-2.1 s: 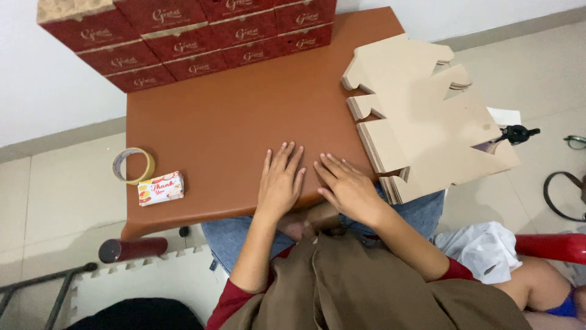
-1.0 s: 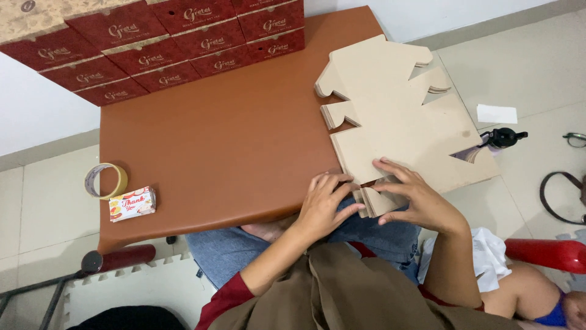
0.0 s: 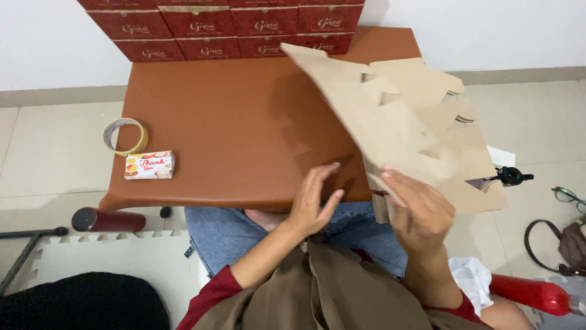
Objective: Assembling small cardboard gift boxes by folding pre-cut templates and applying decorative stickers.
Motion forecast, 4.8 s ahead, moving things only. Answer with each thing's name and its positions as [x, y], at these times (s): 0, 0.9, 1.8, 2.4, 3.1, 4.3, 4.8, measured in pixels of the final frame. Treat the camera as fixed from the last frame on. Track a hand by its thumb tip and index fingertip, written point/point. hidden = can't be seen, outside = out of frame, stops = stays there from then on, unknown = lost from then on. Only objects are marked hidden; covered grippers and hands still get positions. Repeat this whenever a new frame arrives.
red and tan cardboard gift box: [380, 128] [274, 135] [284, 128] [283, 127] [271, 158] [266, 156] [270, 149]
left hand: [341, 191]/[337, 165] [261, 211]/[261, 211] [227, 171]/[233, 143] [271, 210]/[262, 157] [225, 173]/[211, 166] [247, 188]/[220, 164] [260, 155]/[246, 133]
right hand: [390, 190]/[384, 178] [328, 196]/[318, 189] [232, 199]/[238, 156] [304, 181]/[322, 147] [318, 170]/[334, 148] [298, 163]/[304, 138] [284, 186]/[311, 152]

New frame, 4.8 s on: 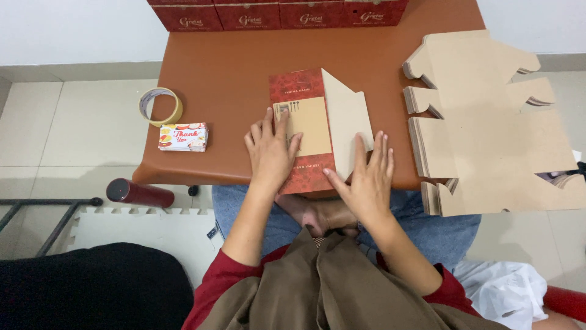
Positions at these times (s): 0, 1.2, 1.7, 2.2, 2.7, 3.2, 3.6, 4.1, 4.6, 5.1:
red and tan cardboard gift box: [313, 130] [313, 127] [300, 134] [282, 142] [283, 144] [313, 94] [311, 80] [314, 89] [322, 86] [323, 84]
left hand: [301, 136]/[288, 113] [344, 160]/[334, 146] [273, 163]/[263, 143] [276, 173]/[264, 147] [273, 172]/[270, 159] [310, 164]/[304, 132] [287, 140]/[275, 104] [252, 162]/[260, 160] [308, 163]/[313, 155] [299, 163]/[308, 154]
right hand: [325, 171]/[357, 136] [367, 153]/[359, 144] [360, 130]/[374, 95] [297, 134]/[314, 108] [290, 172]/[274, 108] [349, 26]/[339, 5] [378, 99]/[363, 73] [358, 159]/[358, 154] [369, 166]/[366, 144] [360, 147]/[345, 133]

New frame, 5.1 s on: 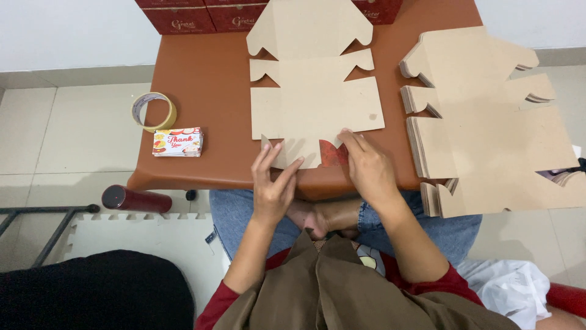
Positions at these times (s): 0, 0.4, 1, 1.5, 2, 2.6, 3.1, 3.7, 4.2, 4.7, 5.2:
red and tan cardboard gift box: [314, 90] [313, 90] [309, 90] [308, 89] [309, 91] [312, 121] [310, 117] [312, 118] [312, 112] [314, 117] [304, 107]
left hand: [293, 168]/[301, 159] [293, 162]/[300, 151] [304, 156]/[261, 133] [301, 160]/[278, 117] [312, 111]/[294, 85] [308, 139]/[281, 113] [308, 134]/[283, 100] [303, 109]/[292, 84] [303, 68]/[293, 61] [292, 72]/[274, 58] [233, 104]/[222, 104]
right hand: [353, 151]/[338, 138] [348, 150]/[360, 148] [354, 149]/[344, 127] [333, 106]/[331, 85] [335, 108]/[324, 87] [330, 140]/[327, 117] [337, 123]/[334, 101] [333, 98]/[335, 76] [339, 73]/[329, 57] [353, 45]/[337, 22] [402, 119]/[400, 95]

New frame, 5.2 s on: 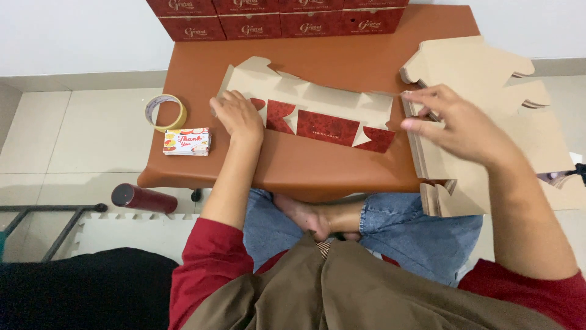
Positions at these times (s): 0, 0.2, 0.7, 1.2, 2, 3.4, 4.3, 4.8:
red and tan cardboard gift box: [309, 110] [310, 108] [303, 108] [296, 108] [327, 116] [310, 109] stops
left hand: [240, 105]/[230, 104] [252, 101]/[242, 89] [327, 123]/[328, 125] [328, 124]/[330, 129] [277, 146]/[292, 141] [298, 145]/[296, 138] [304, 149]/[297, 153] [262, 149]/[274, 137]
right hand: [406, 121]/[404, 98] [394, 151]/[398, 133] [366, 135]/[365, 134] [349, 132]/[355, 136] [395, 169]/[385, 167] [370, 108]/[350, 102] [314, 138]/[318, 144] [354, 114]/[347, 117]

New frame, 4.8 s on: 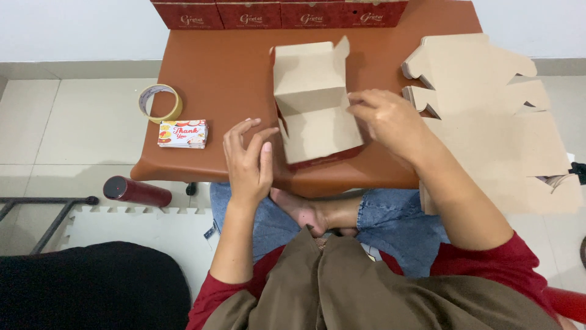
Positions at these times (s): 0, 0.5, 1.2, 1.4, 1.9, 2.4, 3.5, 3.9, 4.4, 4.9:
red and tan cardboard gift box: [314, 105] [322, 107] [325, 107] [325, 106] [329, 98] [335, 109] [334, 95] stops
Thank You card: [182, 133] [182, 133] [182, 133] [182, 133] [182, 133] [182, 133] [186, 127] [186, 126] [186, 126] [186, 121]
left hand: [266, 144]/[278, 132] [304, 135]/[308, 135] [281, 127]/[281, 125] [294, 131]/[289, 127] [312, 135]/[318, 112] [324, 168]/[315, 133] [172, 144]/[158, 126] [174, 144]/[162, 126] [178, 137]/[161, 126] [185, 137]/[164, 126]
right hand: [361, 111]/[354, 113] [345, 156]/[339, 145] [351, 146]/[347, 143] [347, 147]/[342, 146] [327, 147]/[326, 147] [351, 163]/[349, 151] [202, 140]/[201, 113] [200, 136]/[199, 114] stops

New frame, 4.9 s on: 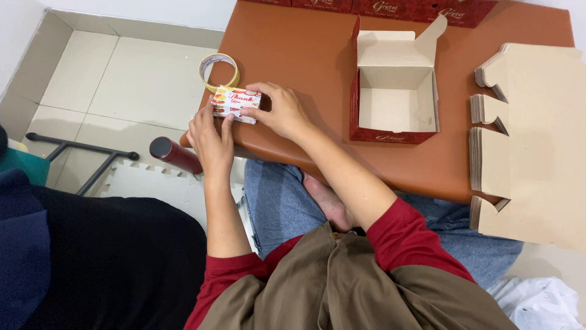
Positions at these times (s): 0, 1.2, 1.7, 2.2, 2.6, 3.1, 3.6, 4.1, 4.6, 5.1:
red and tan cardboard gift box: [395, 90] [395, 90] [395, 90] [395, 90] [395, 90] [393, 96] [405, 101] [404, 103] [396, 110] [398, 112]
Thank You card: [237, 99] [236, 89] [271, 104] [405, 104] [387, 108] [397, 112] stops
left hand: [232, 114]/[213, 101] [237, 104]/[208, 78] [220, 91]/[242, 76] [367, 89]/[372, 78] [361, 87]/[362, 88] [350, 38]/[346, 14] [351, 81]/[355, 53] [338, 78]/[347, 50] [341, 103]/[345, 83] [346, 107]/[345, 89]
right hand: [246, 112]/[247, 89] [237, 106]/[239, 79] [269, 126]/[270, 98] [416, 96]/[412, 86] [398, 90]/[396, 90] [443, 36]/[456, 17] [457, 93]/[463, 79] [441, 107]/[456, 89] [424, 119]/[444, 90] [424, 119]/[444, 98]

